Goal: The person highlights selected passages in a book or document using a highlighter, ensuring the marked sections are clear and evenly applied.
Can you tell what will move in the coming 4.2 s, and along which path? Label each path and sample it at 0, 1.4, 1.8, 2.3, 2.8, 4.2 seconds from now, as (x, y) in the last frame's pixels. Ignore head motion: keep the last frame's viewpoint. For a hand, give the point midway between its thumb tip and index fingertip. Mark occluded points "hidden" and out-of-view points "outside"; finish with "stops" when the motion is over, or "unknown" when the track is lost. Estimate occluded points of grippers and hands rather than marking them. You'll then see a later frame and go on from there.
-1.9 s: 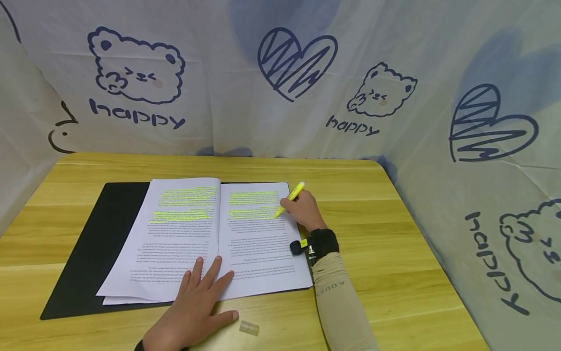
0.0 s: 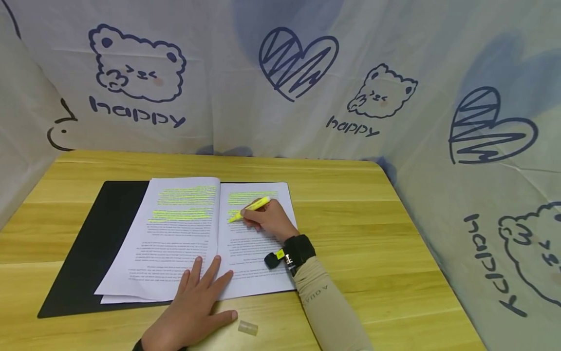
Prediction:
yellow highlighter: (249, 209) (260, 205) (262, 205) (265, 204) (268, 204) (274, 202)
right hand: (243, 211) (256, 209) (258, 209) (260, 207) (263, 207) (269, 205)

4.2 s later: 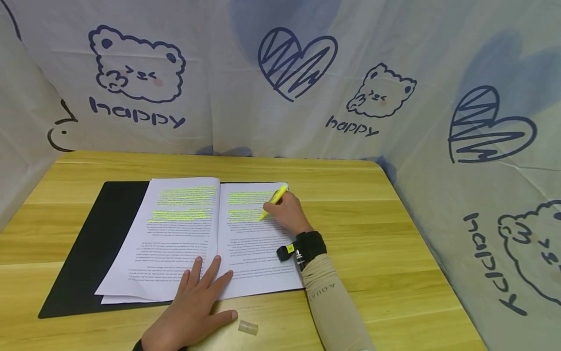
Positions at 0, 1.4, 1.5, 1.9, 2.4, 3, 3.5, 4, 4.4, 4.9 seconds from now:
yellow highlighter: (273, 202) (285, 199) (287, 199) (292, 198) (294, 197) (251, 208) (249, 210) (249, 211) (252, 210) (257, 207)
right hand: (269, 205) (278, 201) (280, 201) (285, 201) (286, 199) (244, 209) (242, 212) (242, 214) (246, 214) (250, 212)

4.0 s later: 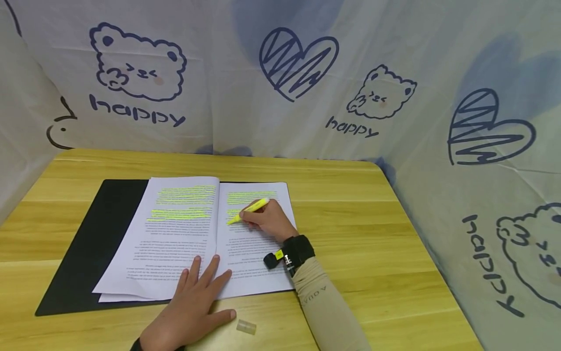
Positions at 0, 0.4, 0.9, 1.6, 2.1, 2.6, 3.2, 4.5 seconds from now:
yellow highlighter: (249, 211) (252, 210) (256, 207) (266, 205) (272, 204) (280, 202) (287, 201) (251, 210)
right hand: (242, 214) (245, 213) (250, 212) (260, 208) (267, 207) (274, 206) (279, 205) (244, 211)

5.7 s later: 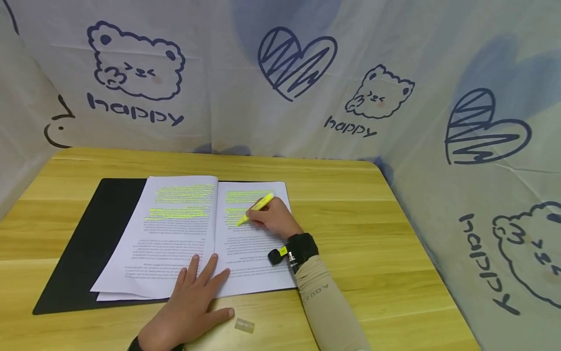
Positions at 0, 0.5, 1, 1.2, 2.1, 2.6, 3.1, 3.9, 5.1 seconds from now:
yellow highlighter: (256, 208) (263, 206) (272, 205) (277, 204) (293, 203) (303, 199) (301, 197) (305, 237) (281, 257)
clear highlighter cap: (245, 326) (245, 326) (245, 326) (245, 326) (245, 326) (245, 326) (245, 326) (245, 325) (237, 269)
right hand: (249, 213) (256, 210) (264, 208) (269, 208) (285, 207) (295, 201) (294, 196) (303, 226) (295, 250)

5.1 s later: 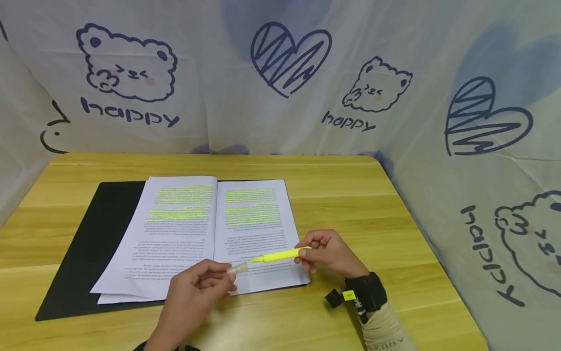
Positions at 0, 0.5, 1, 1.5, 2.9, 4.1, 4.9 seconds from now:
yellow highlighter: (280, 255) (276, 259) (275, 261) (274, 254) (266, 273) (259, 278) (257, 295)
clear highlighter cap: (238, 269) (237, 268) (239, 270) (237, 268) (239, 281) (233, 288) (230, 287)
left hand: (235, 268) (234, 266) (236, 269) (235, 268) (239, 278) (232, 288) (230, 279)
right hand: (295, 248) (292, 252) (289, 253) (289, 250) (280, 266) (281, 263) (264, 288)

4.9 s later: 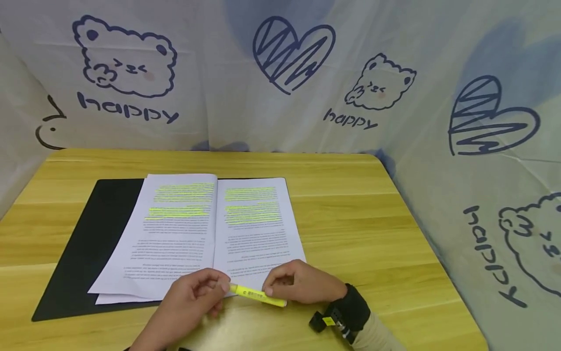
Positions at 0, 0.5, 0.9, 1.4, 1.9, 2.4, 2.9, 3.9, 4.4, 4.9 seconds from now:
yellow highlighter: (259, 295) (258, 284) (282, 241) (307, 223) (322, 220) (334, 216) (338, 217) (339, 222) stops
clear highlighter cap: (231, 288) (234, 272) (269, 223) (297, 205) (314, 201) (327, 199) (334, 201) stops
left hand: (231, 279) (233, 272) (232, 269) (234, 273) (232, 272) (193, 258) (127, 257) (83, 282) (83, 283) (47, 261)
right hand: (266, 289) (268, 286) (286, 249) (306, 232) (319, 226) (329, 222) (334, 223) (315, 233) (290, 255) (291, 255)

